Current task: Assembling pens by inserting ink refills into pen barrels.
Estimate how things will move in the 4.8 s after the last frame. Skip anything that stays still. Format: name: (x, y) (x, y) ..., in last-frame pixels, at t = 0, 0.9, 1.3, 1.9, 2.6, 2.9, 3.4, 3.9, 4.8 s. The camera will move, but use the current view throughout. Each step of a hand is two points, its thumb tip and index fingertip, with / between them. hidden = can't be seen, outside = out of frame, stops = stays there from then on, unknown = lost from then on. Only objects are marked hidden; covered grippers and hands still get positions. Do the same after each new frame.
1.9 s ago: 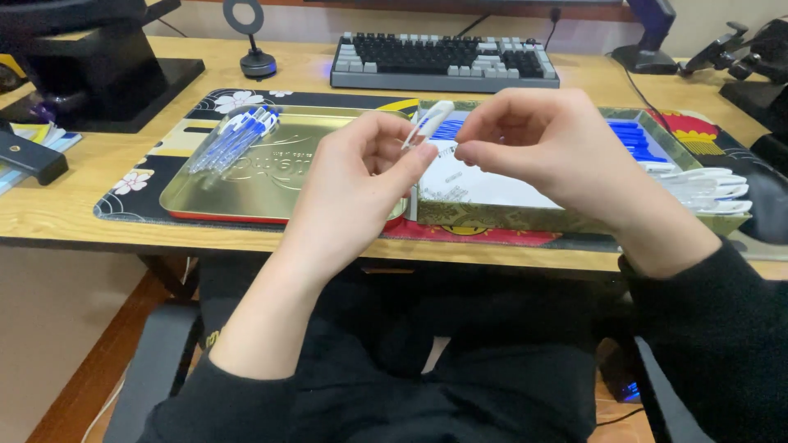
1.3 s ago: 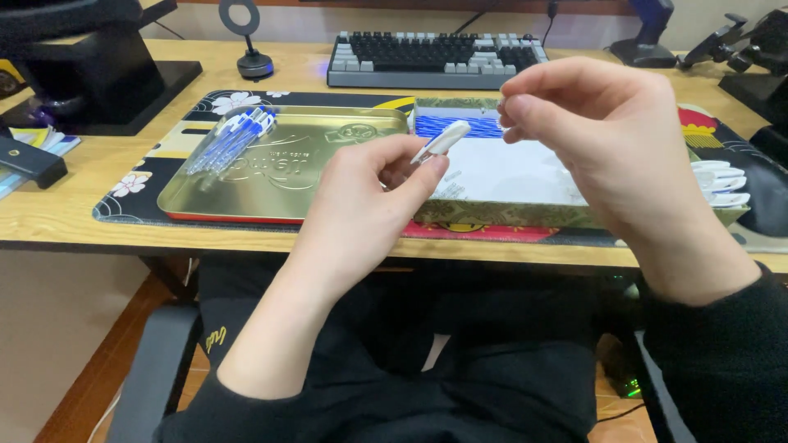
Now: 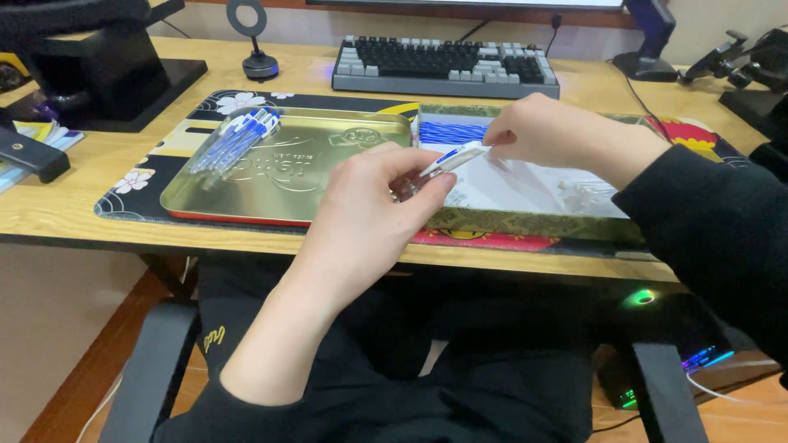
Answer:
clear pen barrel with white clip: (436, 167) (421, 170) (416, 162) (403, 149) (394, 130) (404, 123) (429, 113) (434, 109) (429, 128)
thin blue ink refill: hidden hidden (468, 111) (481, 30) (495, 58) (493, 44) (493, 36) (491, 48) hidden
left hand: (448, 178)/(449, 182) (432, 178)/(430, 195) (426, 175)/(434, 183) (422, 143)/(425, 166) (401, 133)/(415, 99) (414, 123)/(431, 91) (441, 114)/(452, 89) (445, 112)/(460, 91) (441, 130)/(456, 109)
right hand: (490, 153)/(490, 156) (484, 143)/(491, 145) (499, 129)/(496, 121) (477, 54)/(473, 48) (490, 38)/(476, 24) (498, 20)/(488, 11) (507, 9)/(495, 12) (494, 41)/(489, 45) (621, 153)/(621, 152)

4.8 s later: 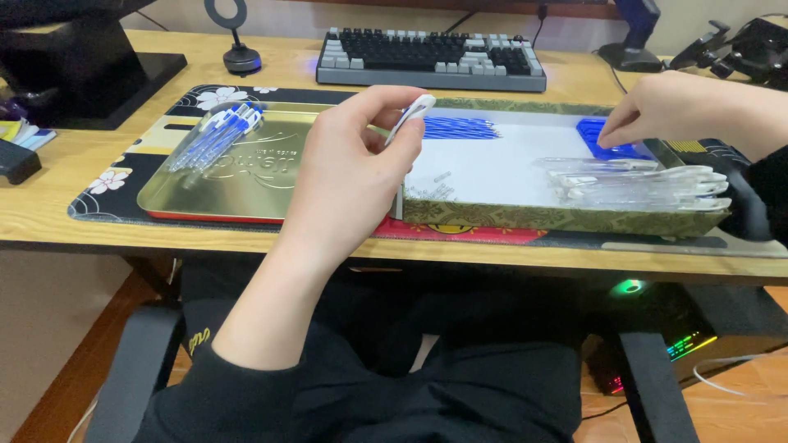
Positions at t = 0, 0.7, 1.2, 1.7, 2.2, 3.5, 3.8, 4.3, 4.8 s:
clear pen barrel with white clip: (405, 121) (414, 130) (428, 147) (443, 148) (454, 165) (443, 166) (440, 160) (455, 155) (454, 159)
blue pen plunger tube: hidden (617, 99) (547, 89) (528, 100) (511, 129) (475, 146) (470, 138) (481, 138) (495, 135)
left hand: (417, 123)/(432, 102) (427, 132)/(441, 117) (455, 138)/(472, 123) (459, 152)/(472, 131) (465, 168)/(480, 145) (450, 169)/(467, 146) (440, 169)/(456, 140) (454, 167)/(470, 137) (464, 167)/(481, 137)
right hand: (603, 144)/(603, 143) (602, 75)/(603, 89) (541, 89)/(514, 97) (523, 89)/(504, 108) (495, 122)/(484, 148) (493, 150)/(470, 154) (505, 155)/(478, 136) (514, 162)/(493, 131) (512, 169)/(495, 116)

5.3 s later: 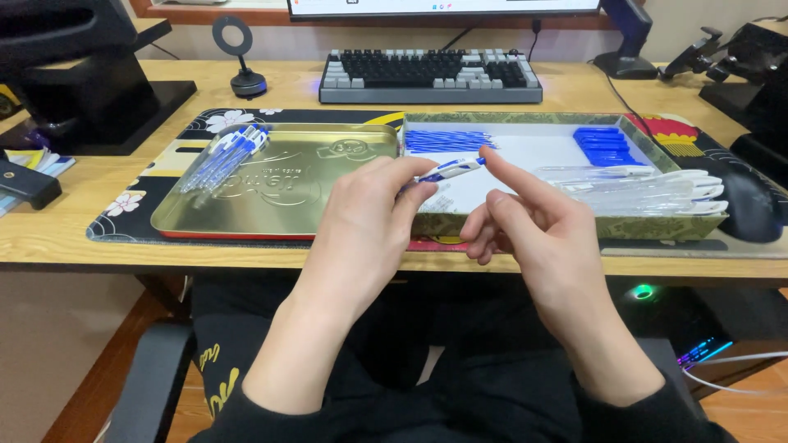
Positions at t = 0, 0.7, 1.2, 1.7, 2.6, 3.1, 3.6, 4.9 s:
clear pen barrel with white clip: (436, 175) (442, 178) (446, 177) (223, 112) (249, 148) hidden hidden hidden
blue pen plunger tube: (478, 161) (485, 160) (489, 156) (240, 83) hidden hidden hidden hidden
clear pen barrel with white clip: hidden hidden hidden hidden (594, 172) (594, 172) (590, 170) (362, 170)
left hand: (428, 188)/(436, 169) (432, 187)/(429, 176) (436, 187)/(431, 186) (227, 122)/(221, 118) (237, 133)/(245, 146) (289, 153)/(300, 162) (304, 153)/(318, 165) (356, 203)/(366, 178)
right hand: (493, 197)/(480, 149) (508, 195)/(493, 144) (505, 199)/(504, 139) (557, 175)/(545, 129) (615, 126)/(611, 138) (576, 167)/(581, 170) (577, 159)/(579, 161) (447, 166)/(444, 165)

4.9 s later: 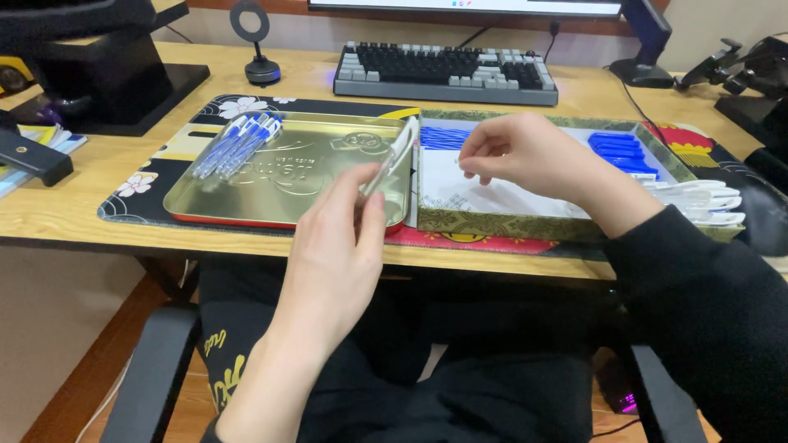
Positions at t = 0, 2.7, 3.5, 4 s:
clear pen barrel with white clip: (387, 166) (411, 196) (329, 158) (335, 163)
left hand: (376, 198)/(386, 174) (410, 206)/(415, 193) (329, 180)/(332, 161) (336, 186)/(339, 167)

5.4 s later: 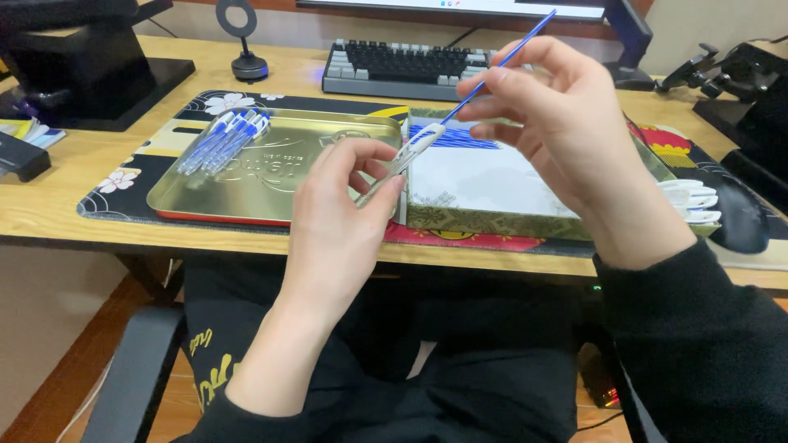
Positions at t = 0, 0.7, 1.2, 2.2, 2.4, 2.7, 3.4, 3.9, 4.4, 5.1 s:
clear pen barrel with white clip: (396, 167) (342, 183) (339, 180) (336, 174) (344, 178) (349, 180) (457, 176) (464, 178) (463, 179) (446, 196)
thin blue ink refill: (496, 68) (333, 192) (330, 190) (331, 178) (339, 184) (345, 185) (450, 181) (454, 184) (453, 184) (424, 203)
blue pen plunger tube: hidden hidden hidden hidden hidden (605, 162) (589, 113) (570, 119) (534, 142) (495, 183)
left hand: (394, 180)/(394, 158) (344, 193)/(339, 175) (339, 191)/(334, 172) (336, 187)/(331, 167) (345, 191)/(340, 171) (349, 192)/(347, 172) (456, 189)/(465, 167) (466, 189)/(478, 168) (462, 191)/(474, 171) (442, 206)/(447, 189)
right hand: (484, 78)/(490, 74) (420, 155)/(418, 157) (437, 111)/(444, 130) (571, 135)/(580, 139) (599, 156)/(602, 155) (594, 158)/(595, 159) (630, 84)/(622, 93) (608, 102)/(599, 100) (559, 134)/(547, 136) (539, 184)/(507, 176)

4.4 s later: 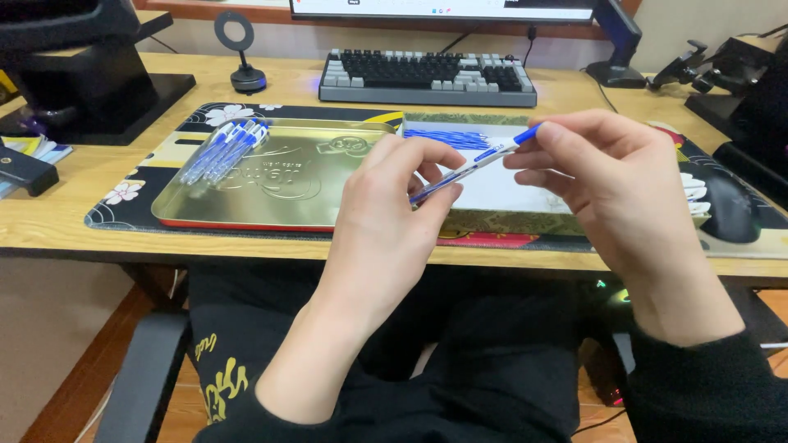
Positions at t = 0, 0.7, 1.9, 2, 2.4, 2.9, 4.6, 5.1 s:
clear pen barrel with white clip: (453, 177) (438, 194) (433, 198) (427, 191) (256, 157) (245, 165) stops
thin blue ink refill: (443, 182) (417, 202) (409, 207) (399, 202) hidden hidden hidden hidden
blue pen plunger tube: (520, 139) (484, 180) (480, 183) (474, 172) (290, 145) (268, 143) (281, 130) (281, 130)
left hand: (452, 189)/(462, 169) (435, 204)/(439, 188) (433, 206)/(438, 187) (422, 199)/(426, 185) (247, 151)/(255, 154) (238, 167)/(245, 158) (252, 61)/(250, 65) unknown
right hand: (542, 131)/(531, 133) (525, 179)/(496, 173) (514, 196)/(484, 180) (530, 188)/(502, 168) (547, 182)/(518, 169) (547, 186)/(516, 181) unknown

